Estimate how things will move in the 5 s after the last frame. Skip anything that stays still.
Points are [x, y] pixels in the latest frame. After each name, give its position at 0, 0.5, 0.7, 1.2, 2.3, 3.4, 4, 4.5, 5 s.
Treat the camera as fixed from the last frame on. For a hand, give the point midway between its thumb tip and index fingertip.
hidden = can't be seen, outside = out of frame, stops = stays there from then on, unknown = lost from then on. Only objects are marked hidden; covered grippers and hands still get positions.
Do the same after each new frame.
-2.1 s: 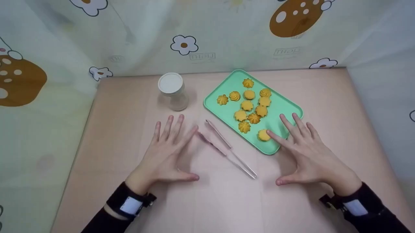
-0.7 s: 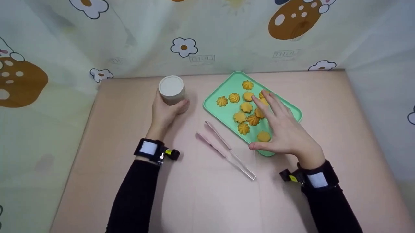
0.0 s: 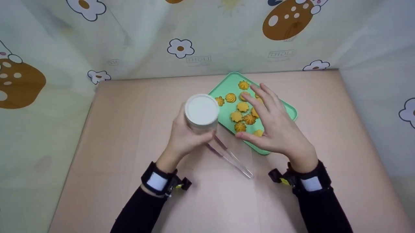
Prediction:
clear glass jar: [202, 127] [219, 138] [221, 138] [222, 142] [224, 150] [224, 142] [226, 149] [225, 152] [226, 143]
white round jar lid: [202, 110] [228, 131] [232, 133] [234, 135] [236, 143] [237, 136] [238, 142] [239, 145] [237, 132]
left hand: [205, 116] [222, 133] [224, 133] [229, 137] [232, 149] [229, 141] [231, 147] [233, 151] [230, 140]
right hand: [236, 117] [219, 134] [220, 133] [222, 137] [223, 147] [229, 134] [230, 147] [229, 149] [231, 131]

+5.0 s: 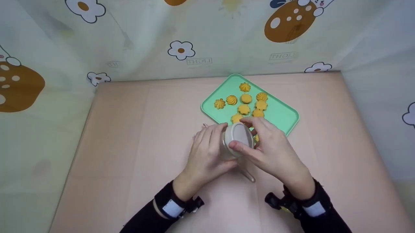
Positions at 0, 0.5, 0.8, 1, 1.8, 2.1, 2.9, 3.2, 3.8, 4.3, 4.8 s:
clear glass jar: [227, 148] [228, 149] [230, 149] [232, 146] [234, 147] [234, 147] [230, 142] [219, 131] [207, 122] [205, 121] [202, 121]
white round jar lid: [239, 138] [241, 141] [245, 143] [267, 121] [314, 107] stops
pink-tipped metal tongs: [244, 171] [244, 171] [244, 171] [244, 171] [244, 171] [244, 171] [244, 171] [244, 171] [219, 149] [218, 148] [221, 145]
left hand: [231, 144] [234, 147] [233, 148] [234, 149] [234, 150] [234, 150] [228, 142] [217, 131] [206, 122] [204, 121] [203, 120]
right hand: [232, 135] [231, 142] [236, 145] [258, 121] [310, 105] [306, 107] [296, 100] [250, 119] [213, 148] [215, 150] [220, 144]

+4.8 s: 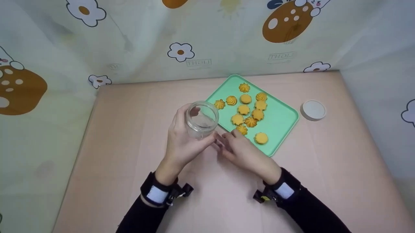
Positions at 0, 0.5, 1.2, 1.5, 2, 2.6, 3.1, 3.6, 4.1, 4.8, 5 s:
clear glass jar: [202, 121] [212, 126] [220, 142] [220, 140] stops
pink-tipped metal tongs: [220, 144] [265, 110] [277, 108] [275, 111] [270, 109] [266, 113] [263, 116] [264, 114] [265, 114] [262, 117] [261, 117]
left hand: [203, 120] [215, 128] [225, 144] [224, 141] stops
right hand: [221, 145] [261, 110] [275, 109] [272, 111] [269, 113] [264, 114] [261, 119] [262, 120] [262, 115] [259, 117] [257, 118]

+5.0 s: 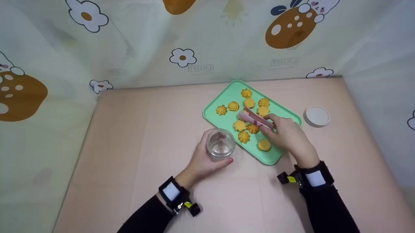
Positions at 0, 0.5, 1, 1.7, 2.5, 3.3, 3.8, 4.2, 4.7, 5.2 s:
pink-tipped metal tongs: [265, 124] [268, 119] [265, 122] [254, 140] [251, 144] [253, 142] [270, 113] [288, 112] [285, 116] [284, 117]
yellow flower-shaped cookie: [244, 113] [243, 112] [229, 115] [219, 140] [217, 144] [223, 148] stops
right hand: [260, 125] [263, 121] [262, 126] [249, 144] [243, 149] [244, 146] [267, 116] [285, 113] [283, 118] [281, 120]

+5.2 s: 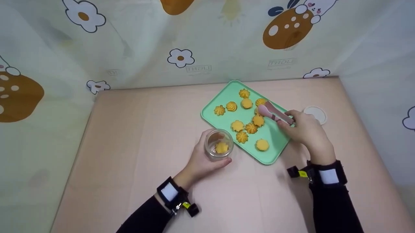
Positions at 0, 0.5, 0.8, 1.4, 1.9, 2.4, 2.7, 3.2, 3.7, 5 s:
pink-tipped metal tongs: [282, 117] [279, 119] [279, 119] [280, 120] [283, 113] [275, 116] [262, 129] [251, 142] [248, 143] [246, 144]
yellow flower-shaped cookie: [259, 111] [263, 111] [263, 111] [261, 113] [260, 103] [246, 102] [230, 118] [216, 136] [215, 137] hidden
right hand: [279, 120] [276, 123] [276, 124] [277, 124] [279, 117] [271, 120] [259, 133] [248, 146] [245, 147] [243, 146]

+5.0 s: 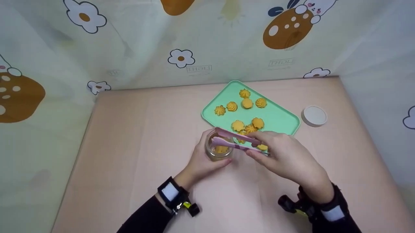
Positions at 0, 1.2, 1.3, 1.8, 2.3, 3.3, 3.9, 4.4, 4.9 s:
pink-tipped metal tongs: [246, 144] [272, 114] [276, 113] [282, 125] [279, 127] [276, 123] [275, 122] [274, 121] [272, 115]
yellow flower-shaped cookie: [257, 123] [257, 123] [257, 123] [257, 123] [257, 123] [258, 115] [259, 115] [259, 114] [251, 106]
right hand: [244, 146] [273, 118] [275, 118] [280, 125] [277, 130] [275, 127] [273, 126] [274, 126] [271, 121]

